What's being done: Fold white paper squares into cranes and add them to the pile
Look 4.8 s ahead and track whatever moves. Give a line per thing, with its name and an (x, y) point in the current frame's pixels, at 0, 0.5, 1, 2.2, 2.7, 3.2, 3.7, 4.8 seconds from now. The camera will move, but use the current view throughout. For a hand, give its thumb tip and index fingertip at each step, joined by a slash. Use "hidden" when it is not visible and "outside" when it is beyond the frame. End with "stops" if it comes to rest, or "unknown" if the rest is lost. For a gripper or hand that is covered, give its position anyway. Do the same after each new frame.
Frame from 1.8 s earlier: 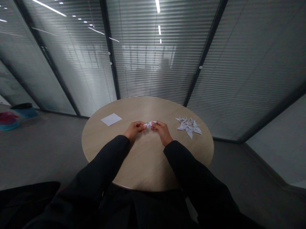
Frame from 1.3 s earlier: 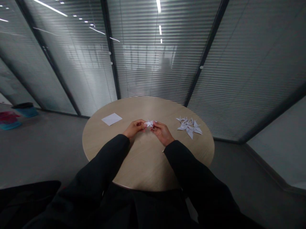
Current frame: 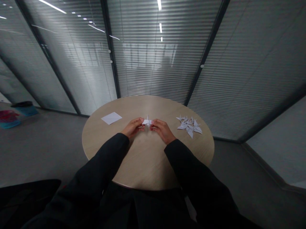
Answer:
white paper crane: (147, 122) (147, 123) (147, 121) (146, 117) (143, 122) (145, 129) (147, 124) (146, 124)
left hand: (144, 120)/(144, 122) (145, 121)/(142, 125) (143, 119)/(140, 124) (141, 115)/(144, 115) (139, 116)/(139, 118) (145, 121)/(144, 125) (149, 126)/(148, 121) (149, 128)/(149, 123)

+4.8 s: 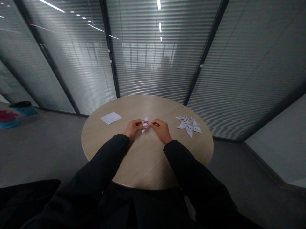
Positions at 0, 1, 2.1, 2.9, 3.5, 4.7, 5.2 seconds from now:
white paper crane: (146, 124) (148, 123) (148, 122) (147, 116) (149, 121) (151, 119) (151, 121)
left hand: (149, 128)/(148, 123) (143, 118)/(145, 116) (142, 122)/(143, 116) (139, 120)/(138, 115) (143, 122)/(142, 118) (145, 128)/(144, 125) (143, 126)/(143, 124)
right hand: (149, 123)/(149, 125) (152, 120)/(151, 122) (152, 121)/(150, 124) (154, 119)/(154, 115) (152, 120)/(154, 122) (157, 117)/(157, 120) (158, 117)/(156, 119)

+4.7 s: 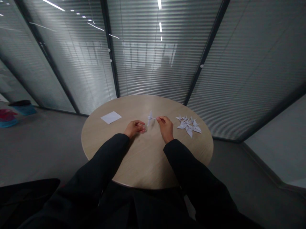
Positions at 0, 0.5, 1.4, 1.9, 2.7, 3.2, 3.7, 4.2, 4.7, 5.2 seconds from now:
white paper crane: (151, 119) (151, 120) (154, 121) (162, 120) (183, 128) stops
left hand: (146, 128)/(144, 125) (143, 126)/(143, 124) (142, 124)/(143, 123) (143, 125)/(143, 124) (145, 130)/(145, 127) (145, 130)/(144, 126) (144, 129)/(143, 125) (142, 128)/(142, 122) (142, 126)/(139, 119) unknown
right hand: (158, 117)/(157, 119) (158, 117)/(157, 119) (160, 117)/(159, 119) (167, 115)/(167, 118) (187, 126)/(186, 129) (189, 124)/(189, 127) (195, 120)/(196, 115) (157, 121)/(154, 116) (152, 124)/(152, 118) (149, 127)/(151, 121)

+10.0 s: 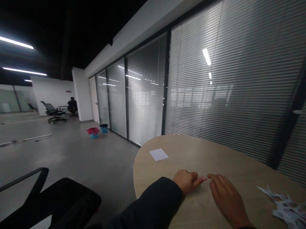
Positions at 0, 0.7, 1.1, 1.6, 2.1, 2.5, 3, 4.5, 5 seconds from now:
left hand: (204, 181)/(195, 183) (193, 176)/(196, 179) (191, 171)/(196, 174) (199, 177)/(206, 164) (189, 174)/(194, 181) (190, 169)/(193, 166) (194, 176)/(191, 166) unknown
right hand: (212, 183)/(206, 178) (219, 185)/(215, 190) (222, 182)/(216, 184) (211, 181)/(210, 164) (225, 184)/(218, 186) (225, 182)/(217, 178) (209, 186)/(209, 174) (208, 190)/(208, 180) (208, 189)/(208, 180)

